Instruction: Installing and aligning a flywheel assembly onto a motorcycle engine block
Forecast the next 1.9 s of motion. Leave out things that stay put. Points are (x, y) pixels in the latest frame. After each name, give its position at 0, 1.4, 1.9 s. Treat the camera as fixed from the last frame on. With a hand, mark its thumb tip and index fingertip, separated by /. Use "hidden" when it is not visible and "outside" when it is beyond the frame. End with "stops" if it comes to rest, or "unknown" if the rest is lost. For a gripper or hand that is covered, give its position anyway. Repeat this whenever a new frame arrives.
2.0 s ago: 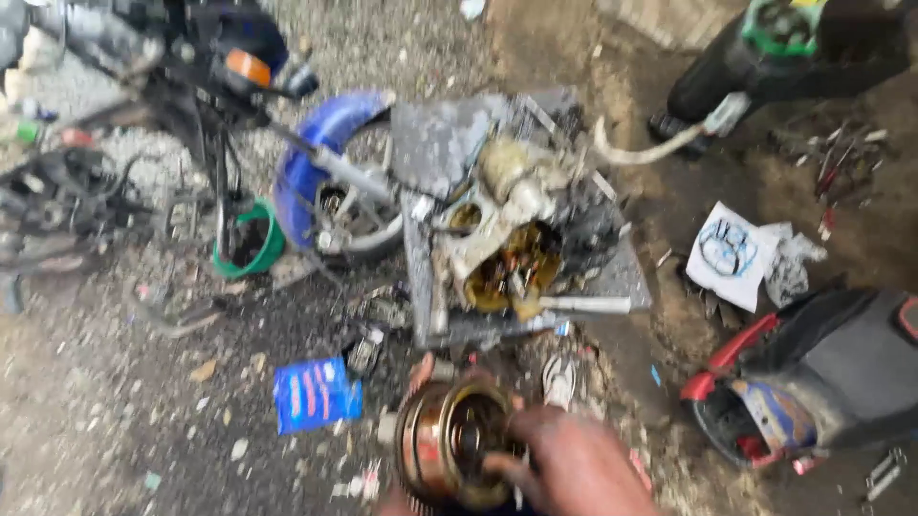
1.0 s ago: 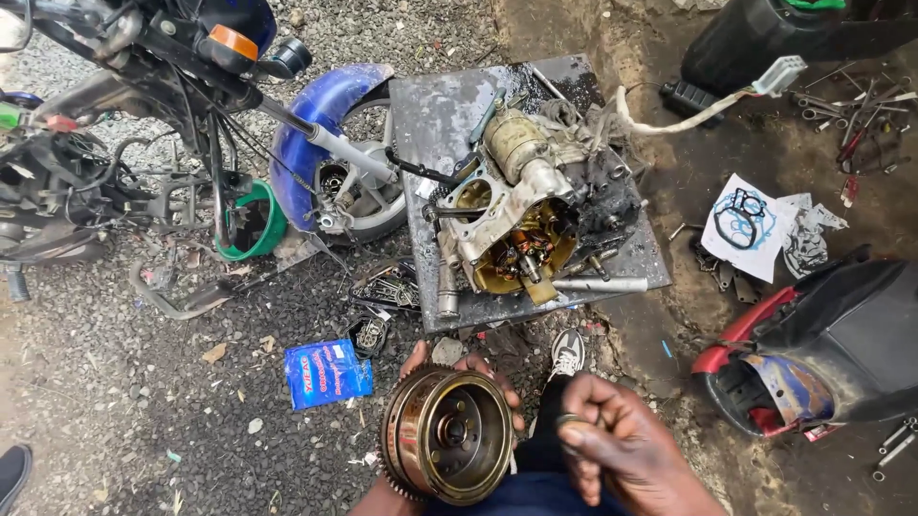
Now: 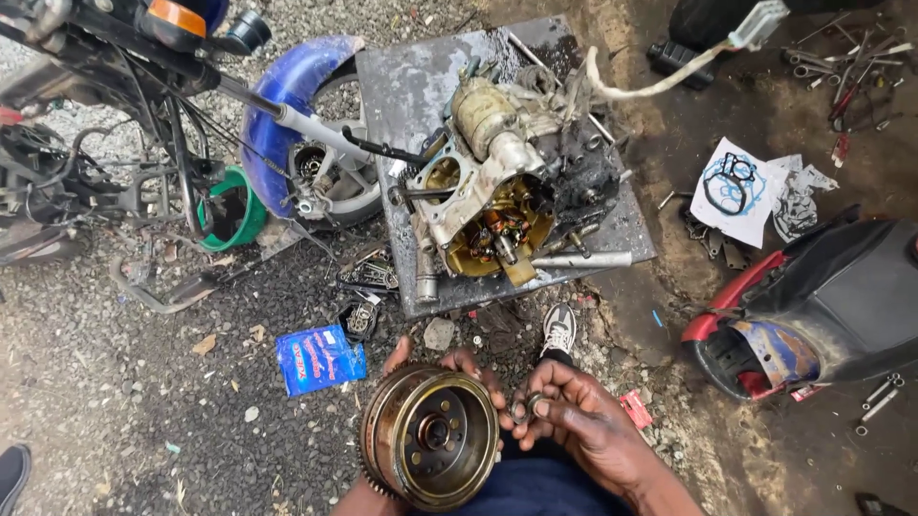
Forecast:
small metal nut: (541, 407) (539, 390) (648, 255)
right hand: (531, 405)/(531, 401) (528, 391)/(517, 393) (648, 267)/(639, 259)

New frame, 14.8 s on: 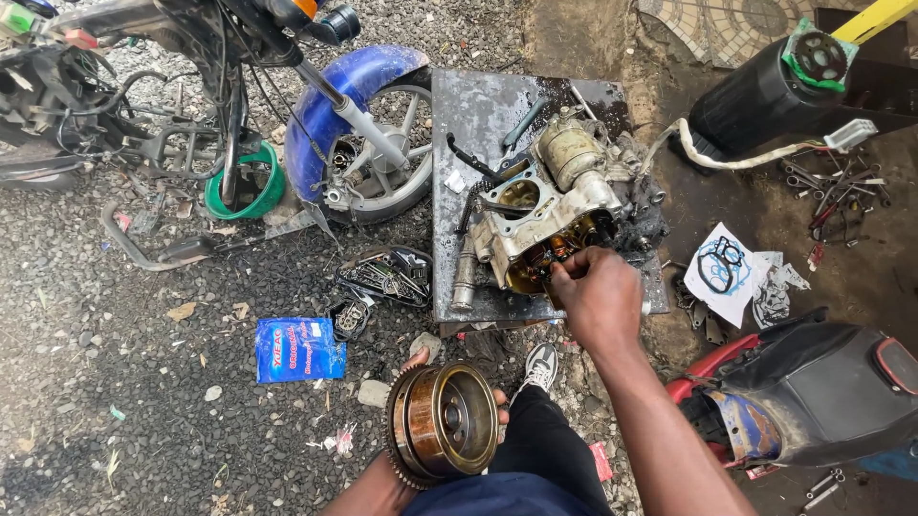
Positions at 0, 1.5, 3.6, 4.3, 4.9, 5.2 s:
steel engine crankshaft: (561, 259) (557, 264) (557, 265) (552, 272) stops
right hand: (552, 282)/(559, 289) (559, 274)/(559, 270) (556, 299)/(564, 277) (546, 289)/(562, 272) (543, 288)/(556, 284) (543, 295)/(560, 274)

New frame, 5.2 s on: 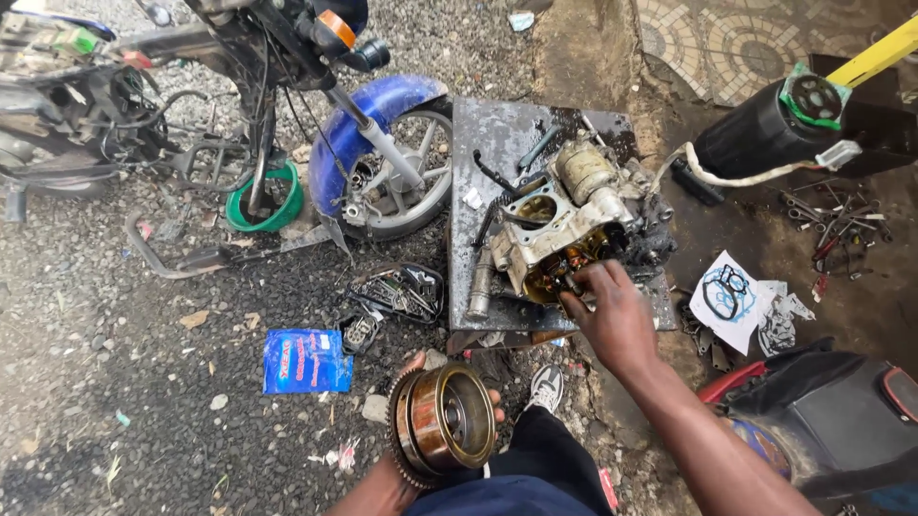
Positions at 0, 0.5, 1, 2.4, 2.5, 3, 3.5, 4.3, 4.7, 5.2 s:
bronze flywheel with toothed gear: (443, 421) (442, 419) (445, 420) (443, 432) (443, 434) (440, 464) (447, 466) (456, 441) (459, 440) (481, 413)
left hand: (422, 354)/(475, 380) (418, 355)/(470, 377) (420, 354)/(472, 378) (422, 361)/(477, 389) (428, 359)/(487, 397) (442, 365)/(488, 420) (448, 365)/(494, 427) (453, 357)/(497, 397) (454, 355)/(491, 397) (467, 340)/(528, 376)
right hand: (565, 297)/(581, 278) (566, 292)/(584, 277) (564, 294)/(574, 273) (570, 296)/(579, 287) (571, 295)/(579, 288) (572, 293)/(579, 275) (571, 294)/(579, 282) (573, 293)/(580, 286) (583, 304)/(596, 291) (573, 408)/(573, 403)

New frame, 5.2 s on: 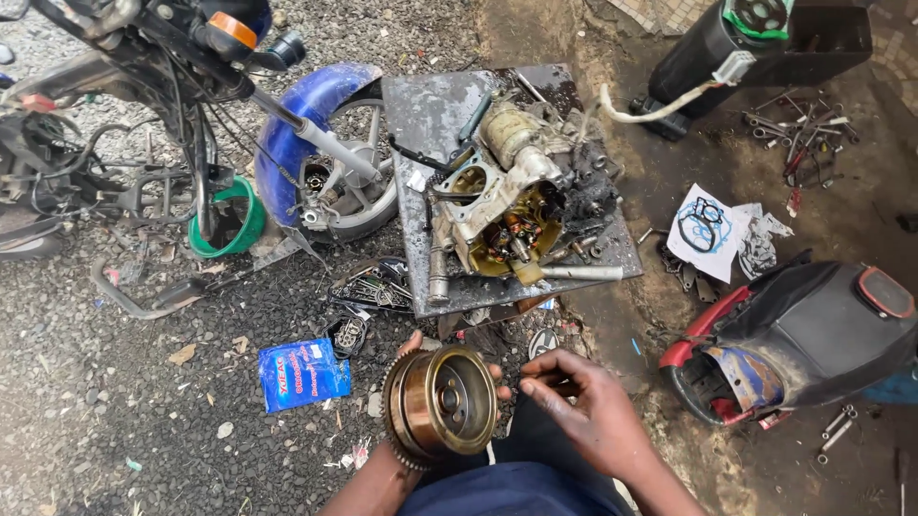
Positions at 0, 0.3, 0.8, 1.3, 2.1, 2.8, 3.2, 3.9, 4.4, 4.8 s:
bronze flywheel with toothed gear: (440, 404) (475, 382) (522, 371) (538, 375) (554, 339) (571, 268) (559, 276) (553, 301) (542, 307) (553, 310)
left hand: (417, 333)/(481, 358) (432, 310)/(504, 331) (491, 352)/(485, 338) (524, 399)/(512, 337) (569, 367)/(547, 280) (545, 305)/(529, 233) (536, 287)/(522, 236) (530, 337)/(504, 262) (522, 348)/(492, 279) (539, 338)/(503, 281)
right hand: (526, 382)/(527, 376) (514, 396)/(506, 340) (545, 385)/(555, 341) (564, 400)/(560, 328) (558, 372)/(557, 302) (586, 290)/(606, 235) (566, 294)/(578, 233) (570, 317)/(597, 271) (552, 332)/(564, 278) (559, 337)/(576, 280)

